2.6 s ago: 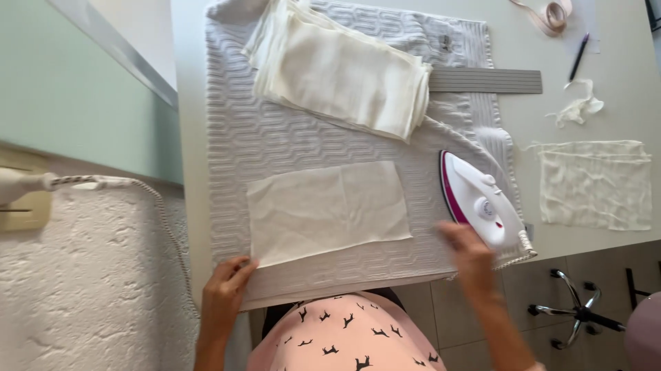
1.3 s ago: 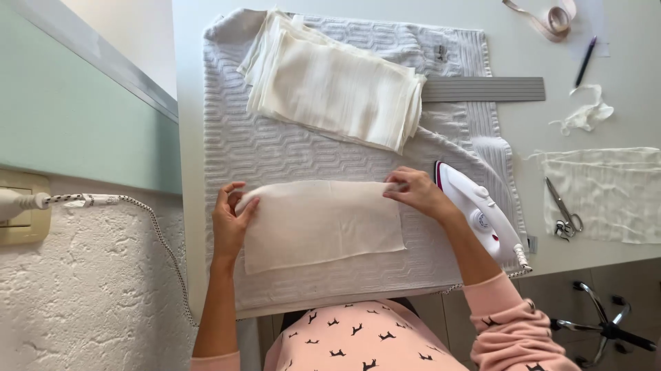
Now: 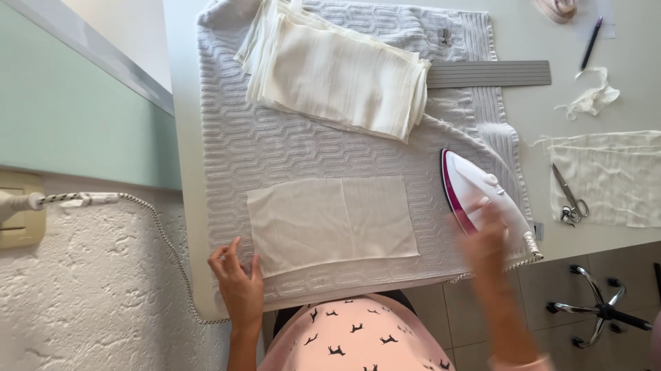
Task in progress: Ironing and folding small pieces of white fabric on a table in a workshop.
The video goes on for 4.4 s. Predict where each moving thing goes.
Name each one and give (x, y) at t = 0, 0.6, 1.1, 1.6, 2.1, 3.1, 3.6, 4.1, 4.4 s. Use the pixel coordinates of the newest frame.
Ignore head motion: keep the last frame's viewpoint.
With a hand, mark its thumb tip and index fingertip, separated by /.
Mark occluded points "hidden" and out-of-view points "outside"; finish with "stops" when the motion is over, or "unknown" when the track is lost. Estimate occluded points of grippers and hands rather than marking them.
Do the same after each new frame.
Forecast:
white and magenta iron: (481, 200) (345, 250) (290, 241) (303, 244) (358, 246) (380, 222) (404, 244) (341, 217) (271, 247)
left hand: (258, 260)/(238, 237) (216, 270)/(212, 254) (212, 274)/(201, 258) (255, 239)/(245, 216) (314, 216)/(303, 186) (314, 217)/(304, 186) (315, 219)/(304, 188) (255, 231)/(244, 204) (222, 247)/(209, 224)
right hand: (452, 217)/(475, 206) (344, 268)/(350, 240) (287, 248)/(308, 249) (294, 253)/(314, 244) (352, 241)/(369, 248) (379, 207)/(395, 212) (404, 229)/(413, 242) (332, 204)/(343, 208) (257, 245)/(280, 228)

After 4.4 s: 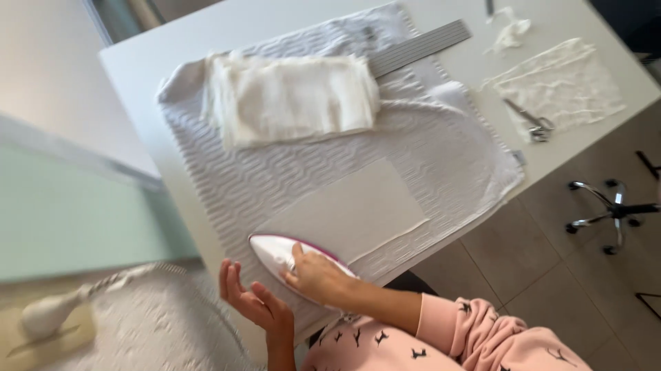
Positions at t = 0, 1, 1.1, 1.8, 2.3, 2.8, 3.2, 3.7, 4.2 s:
white and magenta iron: (297, 265) (480, 162) stops
single rectangular white fabric piece: (343, 225) (343, 225) (343, 225) (346, 225) (360, 217) (364, 217) (364, 218) (355, 214) (352, 220)
left hand: (255, 279)/(236, 263) (388, 168)/(390, 148) (388, 169)/(390, 156) (390, 166)/(393, 162) (404, 159)/(406, 156) (401, 153)/(402, 155) (393, 154)/(397, 157) (429, 197)/(398, 161) (426, 212)/(393, 162)
right hand: (284, 267)/(298, 246) (435, 202)/(437, 191) (424, 213)/(429, 200) (415, 227)/(422, 220) (429, 214)/(438, 209) (437, 210)/(440, 208) (437, 210)/(437, 210) (437, 213)/(436, 211) (487, 168)/(504, 147)

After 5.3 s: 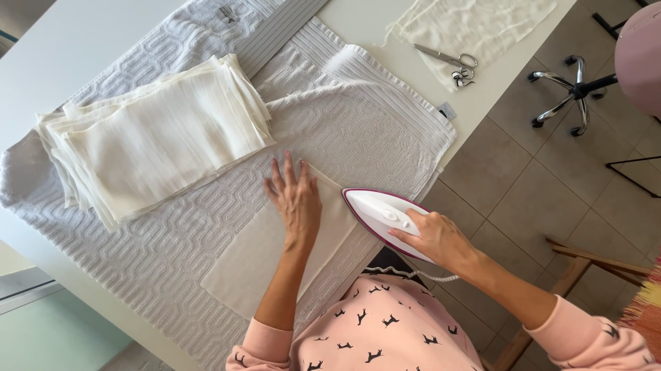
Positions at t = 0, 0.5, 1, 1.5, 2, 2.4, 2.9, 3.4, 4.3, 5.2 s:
white and magenta iron: (395, 221) (386, 214) (362, 202) (348, 194) (351, 195) (381, 220) (408, 241) (370, 214) (333, 184) (371, 217)
left hand: (313, 178)/(304, 162) (304, 166)/(299, 159) (302, 159)/(296, 160) (274, 169)/(280, 150) (297, 185)/(293, 165) (299, 184)/(295, 164) (299, 184)/(291, 161) (296, 187)/(292, 163) (294, 196)/(279, 169) (313, 190)/(304, 163)
right hand: (390, 233)/(409, 229) (383, 225)/(403, 222) (356, 207)/(378, 207) (337, 197)/(362, 197) (339, 200)/(363, 198) (373, 225)/(396, 224) (403, 250)/(423, 247) (358, 220)/(382, 219) (316, 186)/(344, 187) (362, 222)/(387, 223)

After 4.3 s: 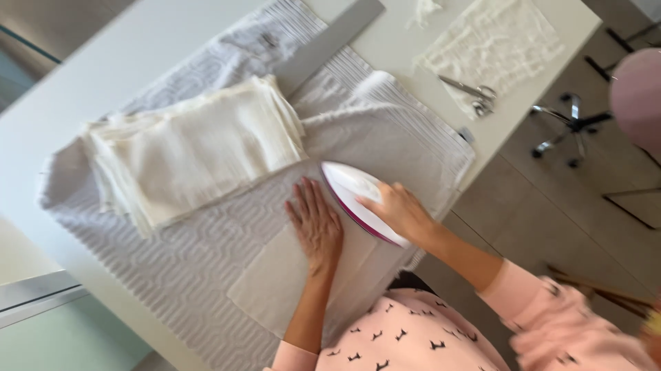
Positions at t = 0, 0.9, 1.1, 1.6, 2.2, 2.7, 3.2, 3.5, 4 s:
white and magenta iron: (365, 200) (397, 234) (409, 245) (426, 264) (385, 225) (383, 194) (427, 161) (429, 168) (429, 168)
single rectangular white fabric piece: (299, 260) (299, 260) (299, 260) (299, 260) (299, 260) (299, 260) (299, 260) (325, 259) (321, 270)
left hand: (328, 209)/(315, 183) (346, 205)/(339, 179) (346, 204)/(339, 179) (346, 204)/(338, 179) (329, 225)/(311, 200) (333, 242)/(310, 220) (379, 217)/(378, 202) (377, 222)/(377, 213) (348, 214)/(348, 203)
right hand: (356, 199)/(379, 202) (395, 237)/(417, 240) (406, 248)/(426, 250) (424, 268)/(443, 271) (380, 229)/(399, 231) (376, 195)/(400, 196) (424, 187)/(441, 169) (415, 238)/(422, 222) (388, 231)/(389, 230)

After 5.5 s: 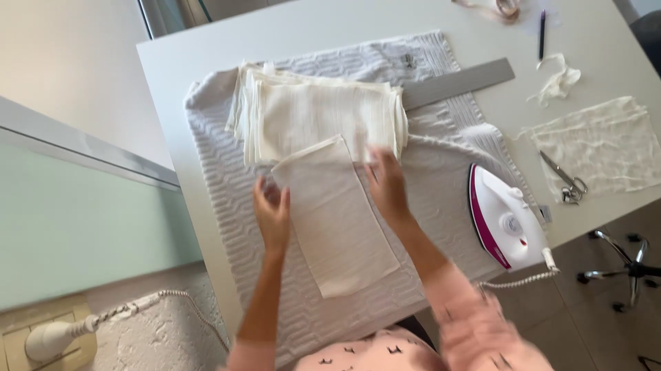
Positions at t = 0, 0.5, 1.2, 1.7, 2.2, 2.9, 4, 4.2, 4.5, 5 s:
white and magenta iron: (504, 218) (504, 218) (504, 218) (504, 218) (504, 218) (504, 218) (463, 272) (460, 274) (449, 274) (434, 280)
single rectangular white fabric piece: (333, 214) (340, 227) (350, 243) (350, 238) (348, 236) stops
left hand: (289, 190)/(265, 178) (344, 296)/(312, 283) (348, 310)/(349, 306) (403, 291)/(399, 288) (399, 283)/(396, 283) (396, 285)/(398, 283) (396, 281)/(394, 271) (395, 282)/(391, 272) (364, 302)/(360, 301) (342, 308)/(338, 313)
right hand: (364, 165)/(370, 150) (388, 256)/(392, 246) (398, 292)/(399, 284) (414, 285)/(408, 284) (407, 281)/(407, 277) (522, 199)/(523, 190) (464, 298)/(473, 279) (457, 295)/(468, 280) (448, 296)/(461, 280) (434, 303)/(446, 288)

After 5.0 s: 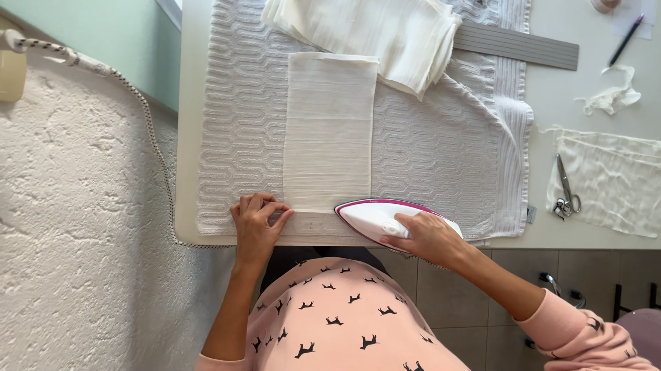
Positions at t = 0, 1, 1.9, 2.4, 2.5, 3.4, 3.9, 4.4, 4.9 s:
white and magenta iron: (393, 224) (351, 219) (353, 221) (338, 219) (330, 217) (359, 226) (411, 239) (340, 223) (313, 212)
left hand: (294, 209)/(288, 212) (280, 210)/(275, 208) (287, 210)/(279, 210) (264, 207)/(252, 200) (261, 207)/(251, 199) (285, 206)/(257, 201) (286, 206)/(259, 202) (260, 203)/(249, 197) (228, 195)/(232, 194)
right hand: (384, 241)/(401, 234) (336, 238)/(352, 226) (339, 238)/(356, 227) (321, 236)/(340, 226) (315, 234)/(334, 225) (344, 239)/(363, 232) (400, 248)/(417, 245) (325, 238)/(345, 228) (298, 227)/(320, 216)

